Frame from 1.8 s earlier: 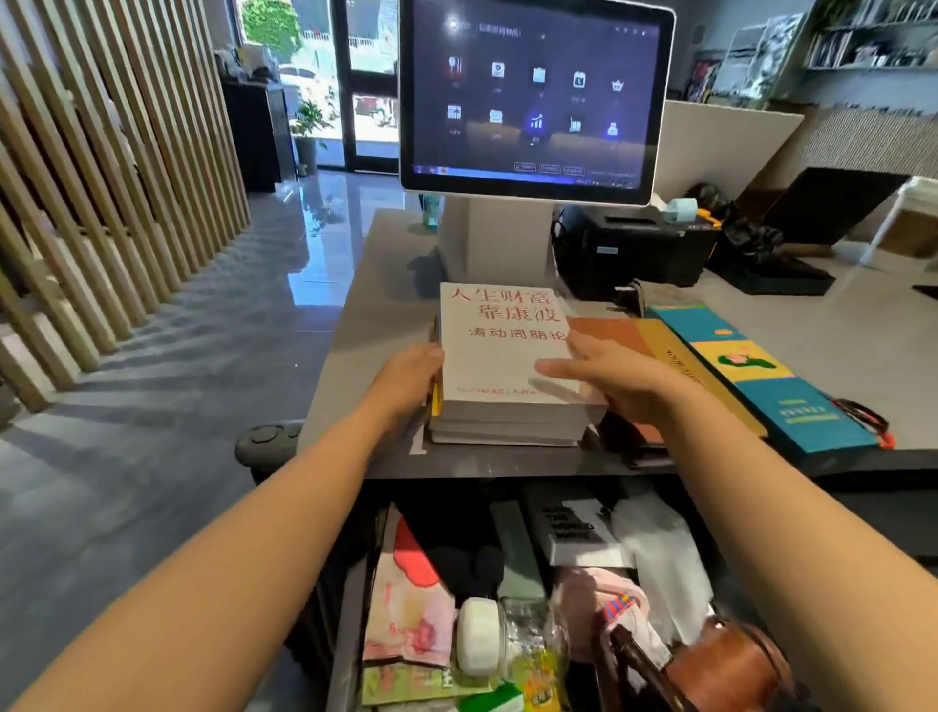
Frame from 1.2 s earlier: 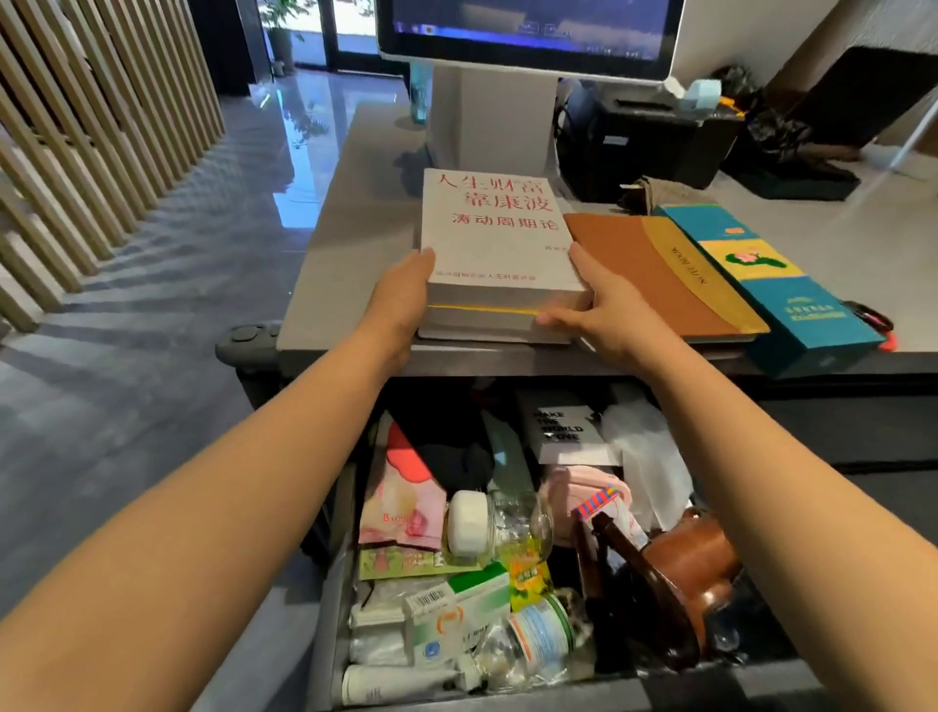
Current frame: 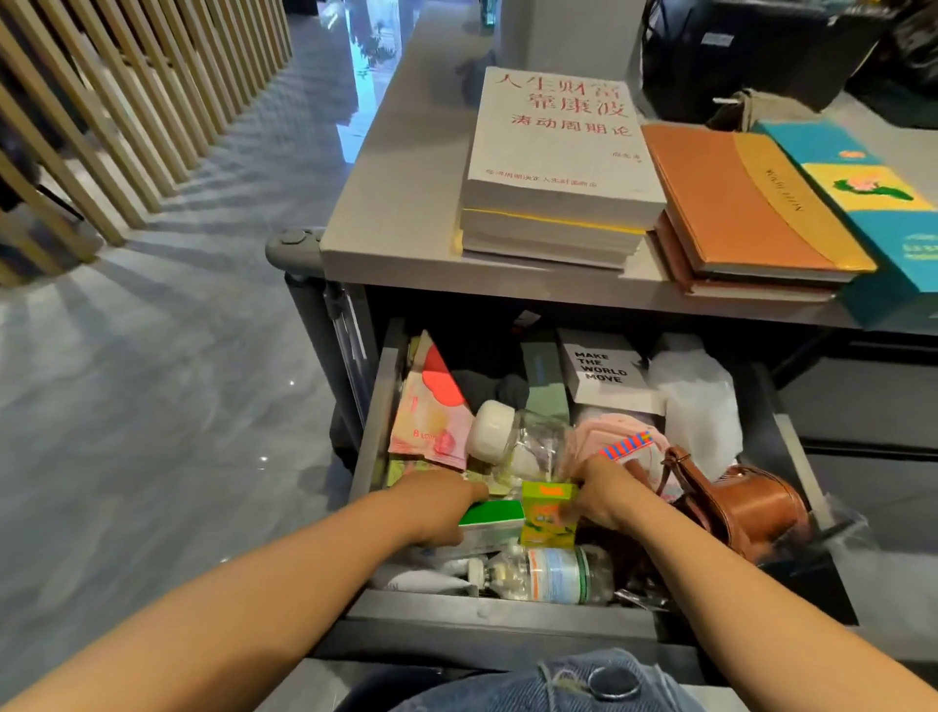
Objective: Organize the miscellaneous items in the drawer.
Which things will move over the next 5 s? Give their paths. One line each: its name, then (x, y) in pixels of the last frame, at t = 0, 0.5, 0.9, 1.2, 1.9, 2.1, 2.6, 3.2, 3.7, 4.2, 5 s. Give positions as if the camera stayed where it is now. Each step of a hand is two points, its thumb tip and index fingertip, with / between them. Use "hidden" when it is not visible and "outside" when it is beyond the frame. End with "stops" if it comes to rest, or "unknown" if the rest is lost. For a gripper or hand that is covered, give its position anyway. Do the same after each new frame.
glass cup with white lid: (516, 440) hidden hidden hidden (536, 513) (543, 476) (504, 362) (520, 365) stops
small yellow-green box: (548, 514) (512, 528) (498, 539) (480, 515) (467, 541) (458, 548) (465, 545) (449, 545) (456, 548) (473, 468) (461, 455)
white and green medicine box: (476, 526) (438, 529) (458, 502) (457, 482) (478, 501) (475, 506) (475, 505) (464, 505) (459, 524) (471, 437) (456, 428)
clear plastic bottle with label: (545, 574) (545, 574) (545, 574) (545, 574) (545, 574) (545, 574) (545, 574) (557, 572) (568, 557) stops
left hand: (456, 523)/(483, 497) (451, 524)/(461, 498) (460, 502)/(469, 477) (445, 483)/(450, 471) (451, 550)/(475, 489) (446, 553)/(473, 492) (448, 558)/(473, 494) (429, 554)/(457, 490) (425, 561)/(453, 507) (460, 484)/(474, 426) (448, 467)/(460, 397)
right hand: (555, 519)/(565, 497) (536, 539)/(536, 524) (519, 540)/(534, 521) (502, 518)/(514, 507) (543, 555)/(514, 472) (528, 510)/(521, 443) (504, 388)/(486, 322) (564, 582)/(516, 530) (501, 505)/(485, 504) (503, 530)/(485, 528) (431, 534)/(405, 511)

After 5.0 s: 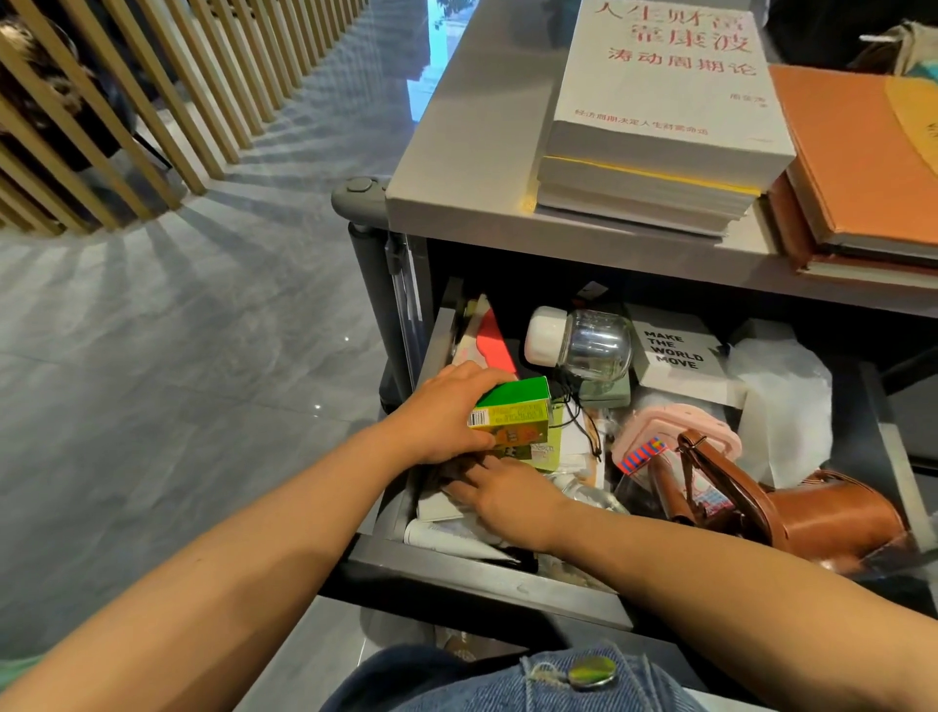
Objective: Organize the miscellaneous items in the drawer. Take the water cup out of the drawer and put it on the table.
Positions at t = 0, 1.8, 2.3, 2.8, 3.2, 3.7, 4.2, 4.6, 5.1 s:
glass cup with white lid: (577, 342) (577, 342) (577, 342) (590, 329) (578, 352) (807, 291) outside outside outside
small yellow-green box: (513, 426) (483, 529) (483, 526) (473, 523) stops
white and green medicine box: (510, 396) (496, 506) (499, 505) (505, 500) stops
left hand: (497, 436)/(515, 366) (460, 522)/(463, 471) (454, 535)/(476, 473) (479, 490)/(549, 415) (509, 414)/(493, 350) (771, 355)/(780, 247) outside (773, 308)/(789, 260) (532, 375)/(513, 375)
right hand: (472, 500)/(448, 474) (524, 485)/(487, 475) (532, 531)/(515, 523) (599, 372)/(589, 325) (588, 380)/(600, 311) (748, 378)/(819, 243) (937, 126)/outside (798, 300)/(809, 251) (534, 390)/(556, 334)

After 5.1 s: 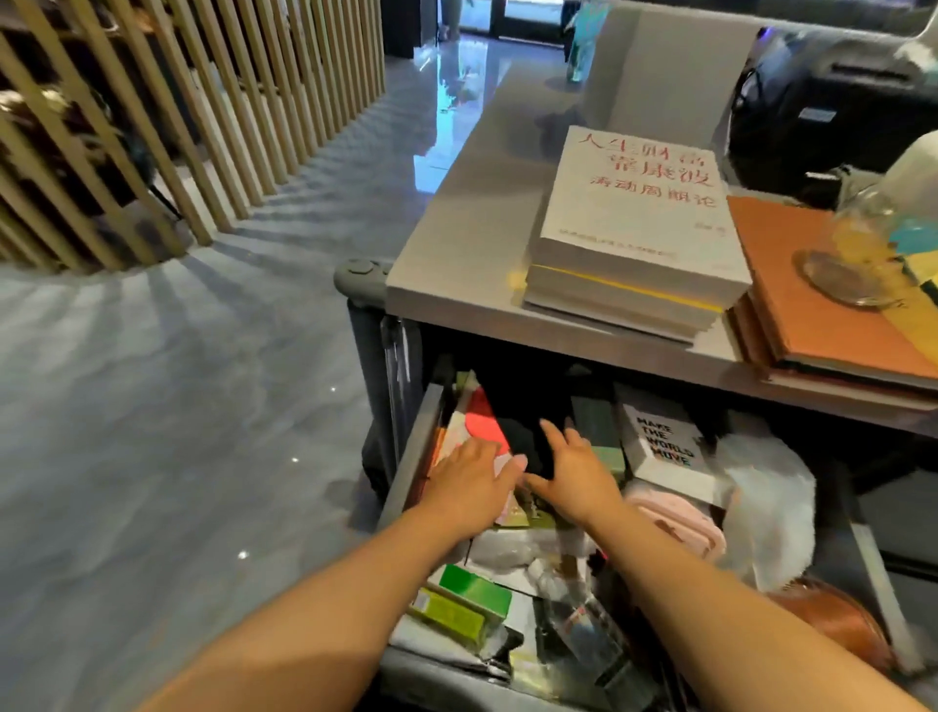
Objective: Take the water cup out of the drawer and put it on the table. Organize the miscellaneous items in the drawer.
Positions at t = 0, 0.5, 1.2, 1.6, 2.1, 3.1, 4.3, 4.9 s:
green cartoon-cover notebook: (531, 511) (531, 511) (531, 511) (531, 511) (531, 511) (531, 511) (531, 511) (510, 449)
black drawstring pouch: (520, 418) (533, 436) (474, 484) (469, 482) (476, 485) (471, 444) (633, 672) (584, 643)
pink wipes packet: (478, 433) (478, 433) (499, 393) (488, 386) (498, 378) (546, 500) (606, 697) (611, 690)
left hand: (518, 457)/(498, 453) (536, 424)/(544, 441) (454, 491)/(468, 458) (450, 472)/(447, 446) (451, 478)/(450, 452) (540, 482)/(557, 476) (568, 669)/(604, 650) (513, 443)/(469, 428)
right hand: (518, 471)/(542, 414) (549, 471)/(546, 448) (545, 438)/(538, 428) (526, 425)/(515, 423) (512, 405)/(509, 416) (543, 477)/(536, 481) (685, 709)/(630, 657) (567, 501)/(567, 463)

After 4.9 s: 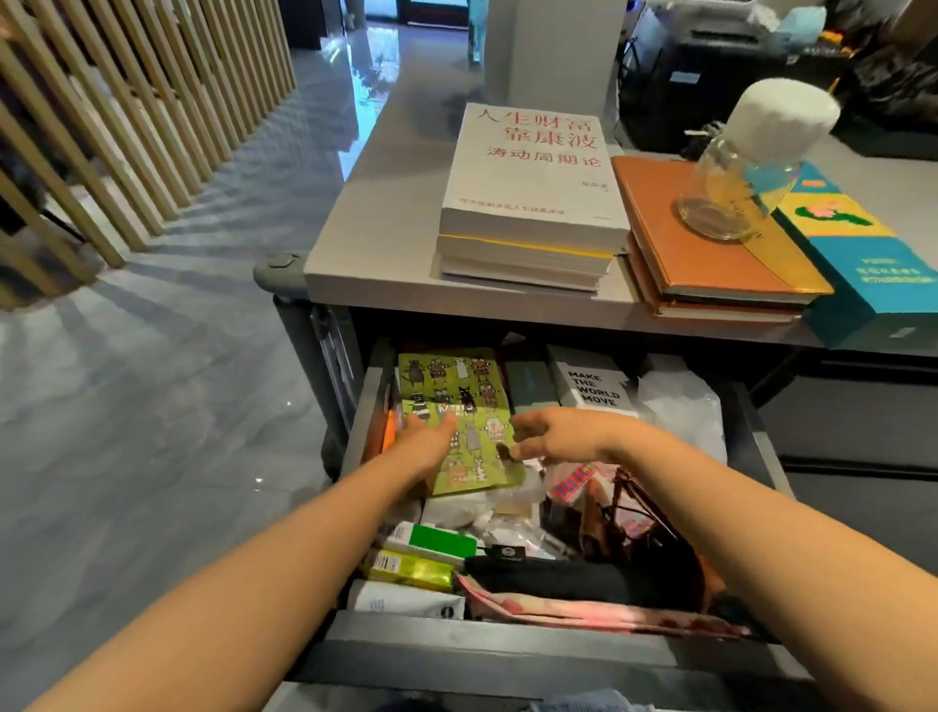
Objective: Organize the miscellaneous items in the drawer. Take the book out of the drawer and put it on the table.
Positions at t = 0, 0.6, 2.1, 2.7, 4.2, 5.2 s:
stack of white books with red title: (531, 191) (531, 191) (531, 191) (531, 191) (531, 191) (529, 242)
green cartoon-cover notebook: (457, 420) (460, 409) (445, 395) (444, 393) (736, 402) (545, 148)
left hand: (455, 411)/(415, 405) (448, 460)/(430, 452) (466, 475)/(454, 405) (461, 465)/(456, 407) (581, 340)/(567, 310) (474, 157)/(493, 176)
right hand: (508, 454)/(508, 421) (514, 397)/(518, 416) (489, 460)/(486, 436) (474, 425)/(482, 434) (795, 419)/(767, 404) (610, 167)/(606, 183)

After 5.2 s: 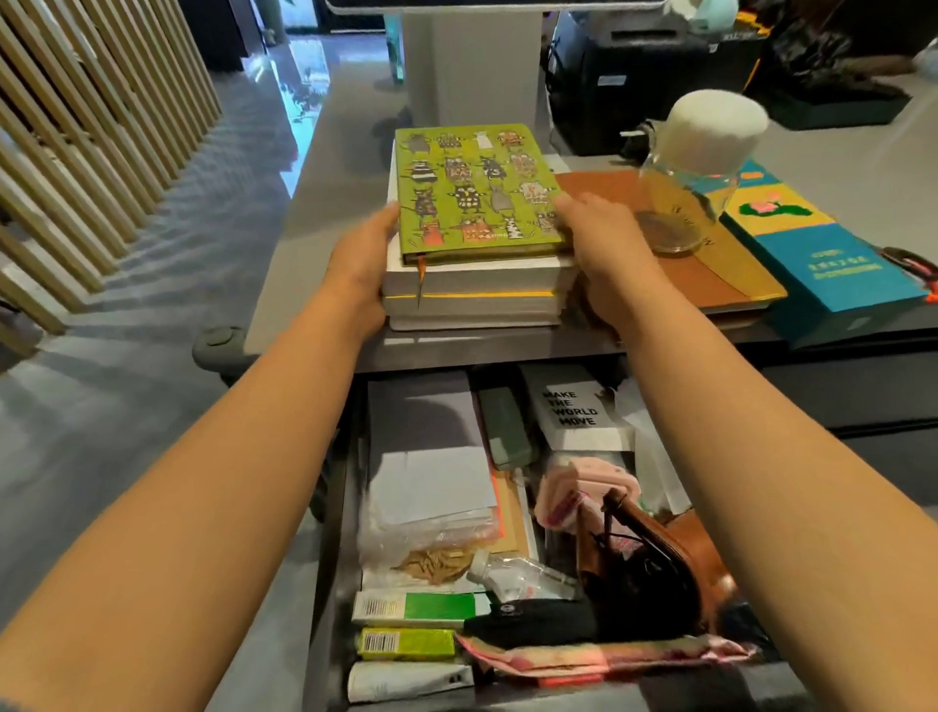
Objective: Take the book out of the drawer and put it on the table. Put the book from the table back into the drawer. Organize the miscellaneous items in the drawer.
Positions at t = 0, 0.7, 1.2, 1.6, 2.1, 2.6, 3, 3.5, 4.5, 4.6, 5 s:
stack of white books with red title: (478, 279) (513, 405) (563, 650) (515, 611) (435, 546) (461, 518) (455, 511) (449, 504) (412, 506) stops
green cartoon-cover notebook: (476, 191) (496, 292) (546, 517) (504, 505) (423, 456) (417, 443) (417, 436) stops
white MAKE THE WORLD MOVE box: (576, 408) (576, 408) (576, 408) (576, 408) (576, 408) (576, 408) (576, 408) (576, 408) (567, 411) (567, 412) (557, 411)
left hand: (404, 205)/(429, 218) (447, 319)/(470, 336) (484, 545)/(500, 535) (452, 533)/(470, 548) (372, 479)/(396, 490) (459, 527)/(429, 423) (422, 509)/(430, 423) (404, 493)/(431, 420) (464, 520)/(438, 420) (469, 523)/(439, 424) (531, 454)/(508, 400)
right hand: (547, 197)/(546, 209) (583, 325)/(574, 331) (591, 489)/(562, 488) (541, 484)/(524, 486) (455, 431)/(444, 440) (455, 443)/(483, 424) (467, 535)/(458, 469) (473, 507)/(475, 471) (577, 413)/(547, 425) (570, 412)/(543, 420) (557, 443)/(556, 394)

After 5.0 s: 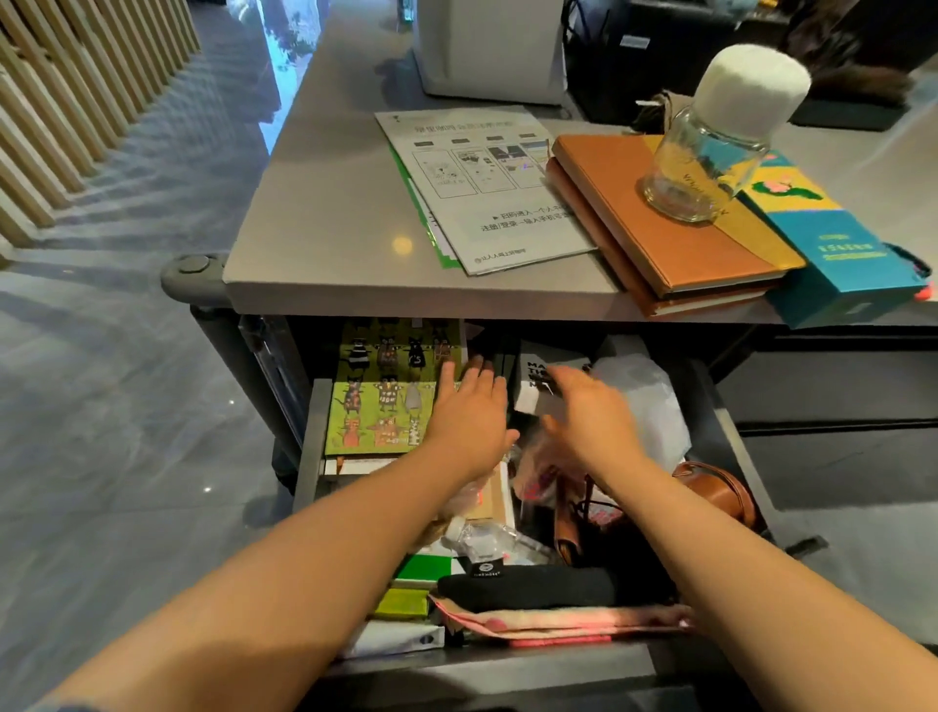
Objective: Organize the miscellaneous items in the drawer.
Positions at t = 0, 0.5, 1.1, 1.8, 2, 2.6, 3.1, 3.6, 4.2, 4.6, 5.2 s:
grey-green case: (498, 403) (510, 417) (528, 437) (478, 505) (452, 506) stops
small clear bottle with white cap: hidden hidden hidden (522, 391) (522, 391) (517, 410) (511, 432) (411, 552) (417, 540) stops
white MAKE THE WORLD MOVE box: (547, 382) (575, 378) (581, 381) (581, 381) (569, 369) (571, 378) (579, 386) (579, 386) (576, 381) (573, 382) (421, 379)
left hand: (518, 421)/(499, 365) (505, 407)/(501, 399) (502, 472)/(502, 404) (528, 536)/(492, 465) (536, 451)/(525, 388) (512, 421)/(484, 423) (485, 452)/(473, 415) (376, 526)/(412, 487) (562, 392)/(546, 414) (549, 397)/(540, 397) (378, 400)/(368, 378)
right hand: (545, 412)/(549, 363) (596, 409)/(581, 395) (551, 439)/(548, 347) (469, 506)/(454, 442) (548, 432)/(528, 377) (580, 430)/(566, 409) (517, 435)/(500, 383) (446, 528)/(424, 511) (598, 430)/(580, 394) (599, 399)/(588, 386) (444, 398)/(458, 355)

